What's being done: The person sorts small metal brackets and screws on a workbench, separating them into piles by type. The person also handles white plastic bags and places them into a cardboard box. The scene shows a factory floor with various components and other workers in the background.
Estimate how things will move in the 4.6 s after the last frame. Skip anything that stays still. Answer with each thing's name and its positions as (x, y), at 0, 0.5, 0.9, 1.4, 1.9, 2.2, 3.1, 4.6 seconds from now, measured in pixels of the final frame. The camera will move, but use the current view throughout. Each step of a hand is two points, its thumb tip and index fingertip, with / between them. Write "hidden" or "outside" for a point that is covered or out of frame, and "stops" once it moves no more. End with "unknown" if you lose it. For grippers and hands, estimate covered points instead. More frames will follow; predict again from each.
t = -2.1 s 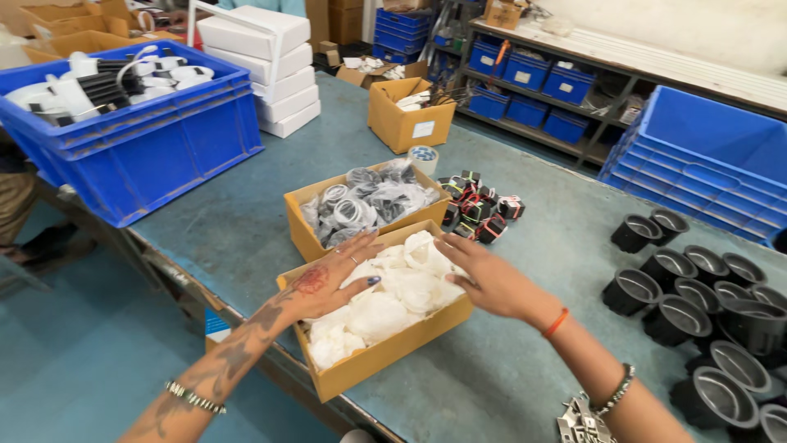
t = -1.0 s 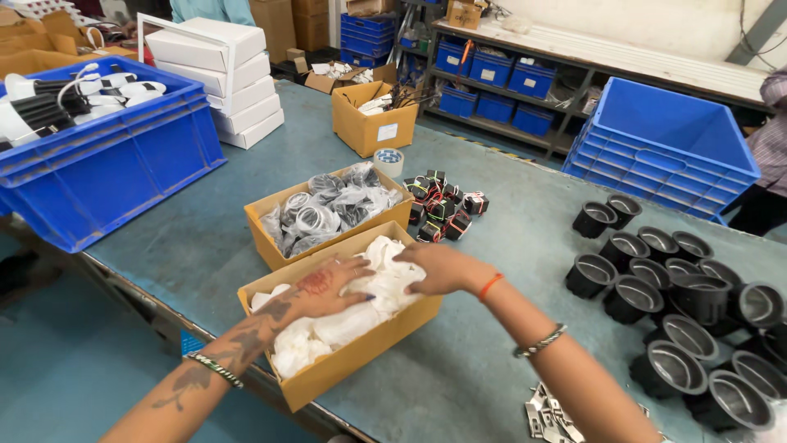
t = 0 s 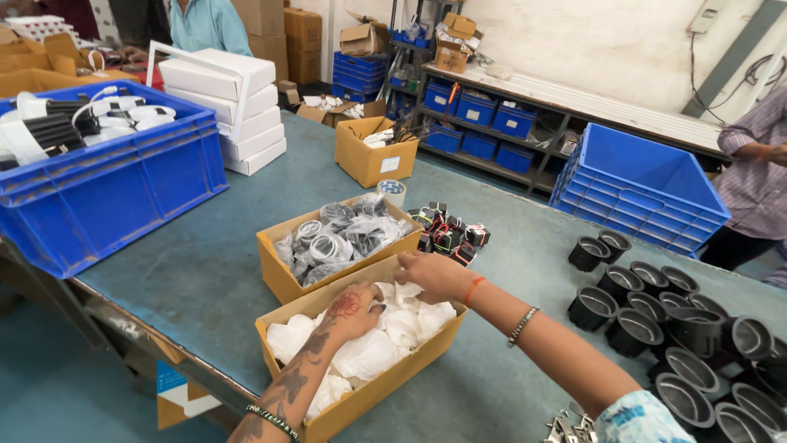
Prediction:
white plastic bags: (375, 332) (374, 337) (373, 337) (358, 353) (358, 340) (371, 334) (366, 328) (366, 328)
pile of metal brackets: (572, 429) (572, 429) (572, 429) (572, 429) (572, 429) (572, 429) outside (581, 433)
left hand: (395, 301)/(394, 290) (402, 301)/(410, 257) (408, 331)/(415, 295) (409, 347)/(416, 316) (420, 336)/(420, 298) (397, 311)/(393, 274) outside/(591, 432) (525, 416)/(542, 401)
right hand: (409, 300)/(380, 282) (404, 306)/(404, 292) (432, 318)/(421, 301) (413, 328)/(410, 330) (410, 322)/(404, 324) (453, 316)/(434, 312) outside outside/(551, 415)

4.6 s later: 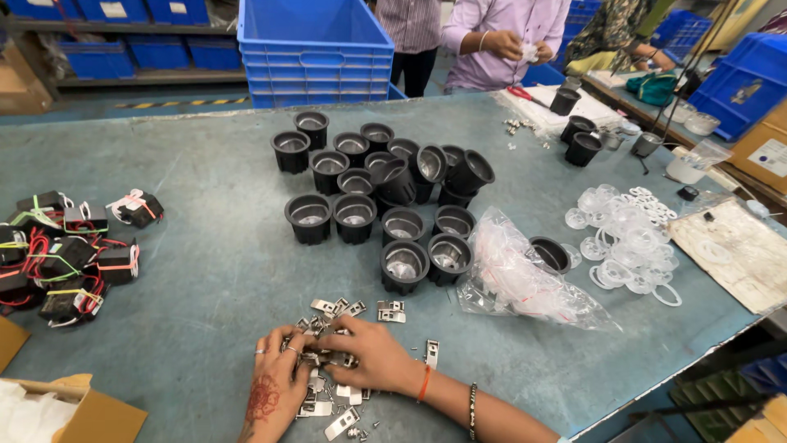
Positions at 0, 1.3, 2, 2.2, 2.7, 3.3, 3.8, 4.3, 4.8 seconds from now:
pile of metal brackets: (334, 363) (324, 358) (302, 373) (304, 374) (290, 376) stops
handful of small screws: hidden hidden hidden hidden hidden hidden (377, 341) (378, 326) (378, 312)
left hand: (306, 360)/(313, 334) (351, 411)/(320, 317) (303, 356)/(305, 337) (311, 358)/(305, 343) (316, 355)/(313, 345) (272, 345)/(278, 346) (298, 354)/(307, 346) (314, 343)/(313, 318) (308, 345)/(306, 338)
right hand: (331, 373)/(319, 347) (359, 402)/(331, 320) (352, 392)/(346, 381) (361, 390)/(360, 379) (373, 436)/(370, 425) outside/(357, 428) (379, 334)/(373, 337) (357, 338)/(347, 320) (379, 299)/(373, 305)

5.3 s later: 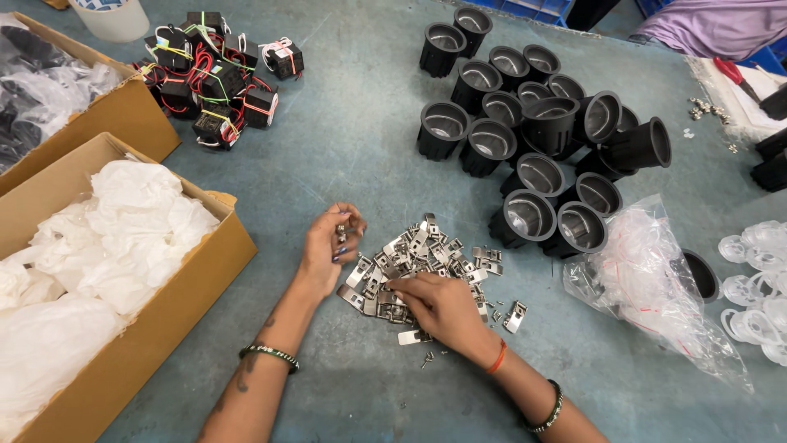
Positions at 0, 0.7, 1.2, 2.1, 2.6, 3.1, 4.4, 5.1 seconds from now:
pile of metal brackets: (421, 271) (421, 271) (421, 271) (421, 271) (421, 271) (421, 271) (421, 271) (424, 289)
handful of small screws: (341, 234) (369, 269) (364, 257) hidden hidden (350, 247) hidden hidden
left hand: (345, 216)/(352, 216) (379, 293)/(390, 277) (386, 274)/(385, 269) (386, 292)/(398, 280) (358, 226)/(367, 236) (356, 222)/(375, 231) (358, 235)/(363, 247) (383, 267)/(403, 255)
right hand: (400, 295)/(388, 283) (409, 318)/(402, 306) (476, 241)/(460, 246) (442, 267)/(430, 262) (433, 268)/(422, 266) (438, 264)/(428, 265) (460, 307)/(443, 307) (453, 273)/(433, 250)

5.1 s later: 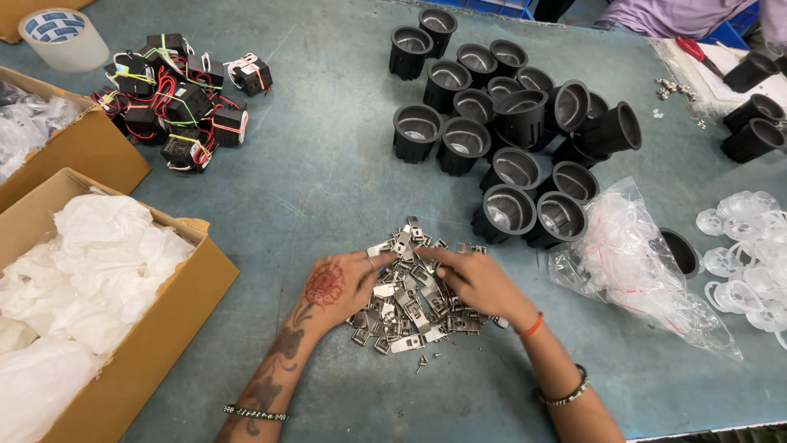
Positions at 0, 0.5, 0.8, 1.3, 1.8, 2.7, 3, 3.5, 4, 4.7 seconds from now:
left hand: (372, 273)/(391, 259) (341, 253)/(353, 236) (357, 271)/(383, 248) (366, 295)/(380, 303) (362, 294)/(382, 295) (383, 298)/(388, 288) (317, 226)/(338, 230) (334, 242)/(341, 240) (348, 260)/(358, 249) (355, 264)/(374, 248)
right hand: (442, 272)/(420, 251) (468, 256)/(446, 244) (462, 270)/(428, 255) (472, 283)/(440, 291) (453, 311)/(415, 318) (434, 303)/(408, 305) (434, 318)/(405, 321) (433, 286)/(404, 264) (448, 270)/(426, 240) (516, 230)/(494, 214)

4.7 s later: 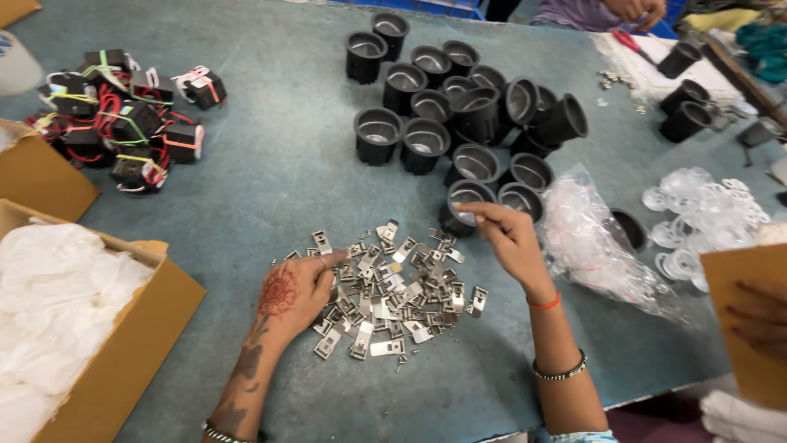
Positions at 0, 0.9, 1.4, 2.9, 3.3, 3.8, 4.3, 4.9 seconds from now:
handful of small screws: hidden hidden (436, 286) (372, 312) (423, 311) (483, 310) (539, 308) (522, 294)
left hand: (328, 271)/(346, 254) (342, 259)/(355, 246) (328, 236)/(358, 232) (339, 260)/(350, 242) (364, 274)/(371, 262) (360, 271)/(367, 259) (365, 273)/(373, 262) (363, 278)/(368, 267)
right hand: (482, 223)/(460, 208) (474, 319)/(448, 305) (458, 270)/(432, 254) (380, 273)/(368, 279) (397, 273)/(391, 306) (500, 277)/(485, 295) (553, 264)/(542, 271) (484, 280)/(489, 278)

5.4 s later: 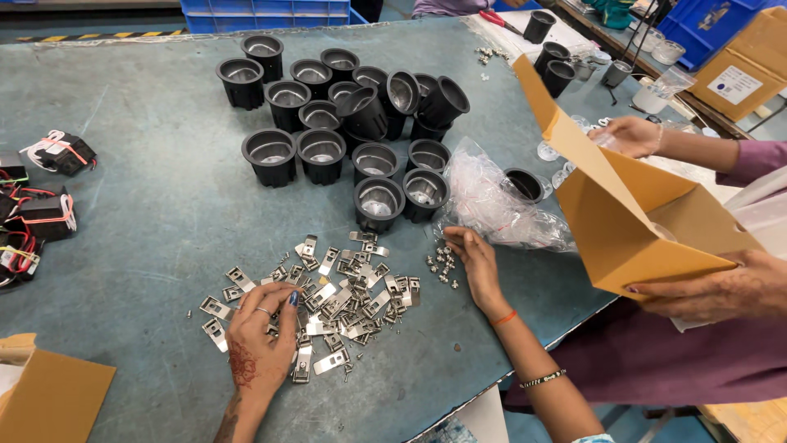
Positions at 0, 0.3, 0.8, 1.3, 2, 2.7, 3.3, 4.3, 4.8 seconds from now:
handful of small screws: (441, 262) (436, 261) (466, 258) (499, 253) (491, 201) (434, 292) (440, 292) (441, 304) (452, 308)
left hand: (292, 302)/(295, 291) (289, 301)/(294, 289) (294, 299)/(296, 286) (290, 295)/(293, 282) (364, 397)/(367, 387) (359, 391)/(359, 376) (361, 393)/(360, 380) (361, 405)/(360, 394) (379, 398)/(379, 387)
right hand: (467, 221)/(443, 221) (433, 245)/(437, 234) (424, 254)/(433, 253) (511, 210)/(497, 225) (492, 166)/(495, 187) (426, 255)/(426, 259) (445, 265)/(435, 259) (454, 275)/(432, 260) (455, 266)/(448, 284)

